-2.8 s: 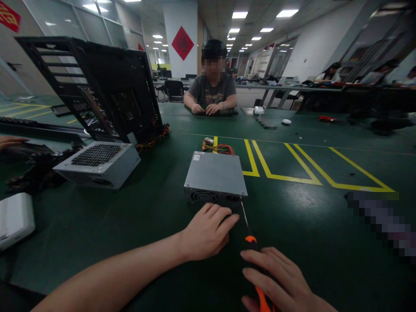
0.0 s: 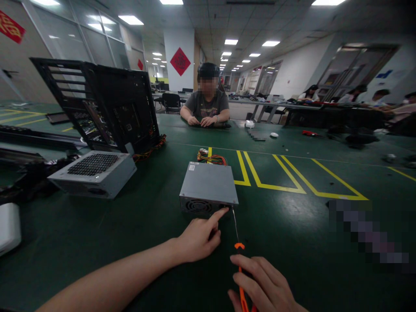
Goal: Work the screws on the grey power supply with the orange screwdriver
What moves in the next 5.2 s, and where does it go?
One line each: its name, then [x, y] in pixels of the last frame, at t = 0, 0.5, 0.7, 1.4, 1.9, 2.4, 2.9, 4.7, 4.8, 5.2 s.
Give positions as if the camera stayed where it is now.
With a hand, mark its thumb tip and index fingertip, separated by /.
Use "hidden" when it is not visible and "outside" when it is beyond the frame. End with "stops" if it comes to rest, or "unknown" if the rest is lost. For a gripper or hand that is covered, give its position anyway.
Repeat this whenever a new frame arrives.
orange and black screwdriver: [240, 259] [246, 259] [249, 259] [247, 260] [249, 259] [258, 260] [254, 263] hidden hidden [247, 264]
right hand: [230, 294]/[223, 289] [231, 287]/[224, 290] [231, 301]/[227, 282] [228, 292]/[222, 285] [242, 287]/[231, 290] [248, 286]/[240, 266] [237, 295]/[234, 279] unknown

